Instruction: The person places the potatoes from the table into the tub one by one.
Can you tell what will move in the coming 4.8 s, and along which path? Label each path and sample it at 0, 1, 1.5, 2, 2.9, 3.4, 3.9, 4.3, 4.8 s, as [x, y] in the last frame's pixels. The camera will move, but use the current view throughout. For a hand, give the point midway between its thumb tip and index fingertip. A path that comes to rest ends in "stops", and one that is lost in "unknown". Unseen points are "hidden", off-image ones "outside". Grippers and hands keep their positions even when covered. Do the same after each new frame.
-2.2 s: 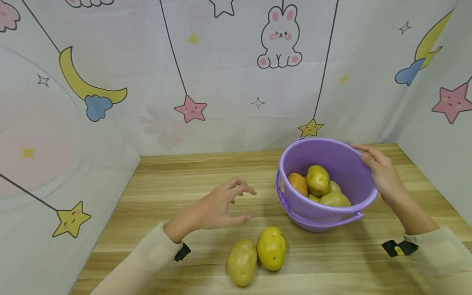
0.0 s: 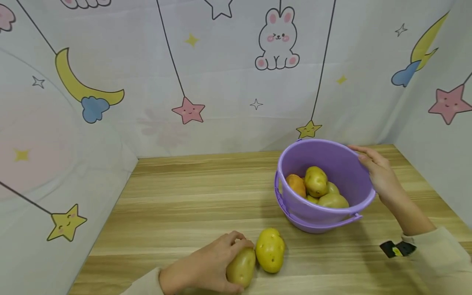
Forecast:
pale tan potato: [240, 265] [241, 258] [243, 244] [255, 222] [290, 184] [300, 173] [309, 172] [311, 176] [315, 189]
left hand: [245, 264] [246, 255] [249, 240] [259, 220] [292, 183] [303, 172] [311, 171] [315, 175] [313, 172]

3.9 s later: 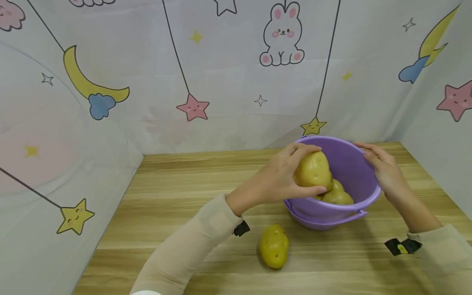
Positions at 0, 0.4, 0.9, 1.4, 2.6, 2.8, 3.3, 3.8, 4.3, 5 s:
pale tan potato: [313, 171] [315, 175] [318, 188] stops
left hand: [315, 170] [319, 174] [317, 170] [306, 174] [275, 216] [277, 226] [278, 246] [275, 248] [276, 248] [274, 241]

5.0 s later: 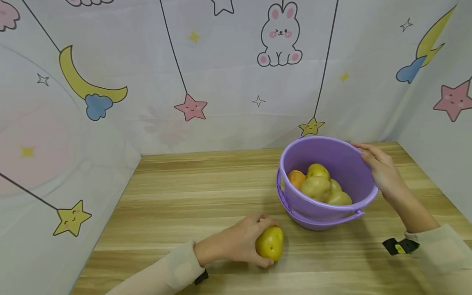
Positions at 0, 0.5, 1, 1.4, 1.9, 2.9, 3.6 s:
bright yellow potato: [269, 243] [265, 232] [259, 209] [260, 188] [271, 172] [297, 160] [303, 161]
left hand: [272, 241] [267, 230] [261, 208] [262, 188] [273, 171] [299, 162] [304, 160]

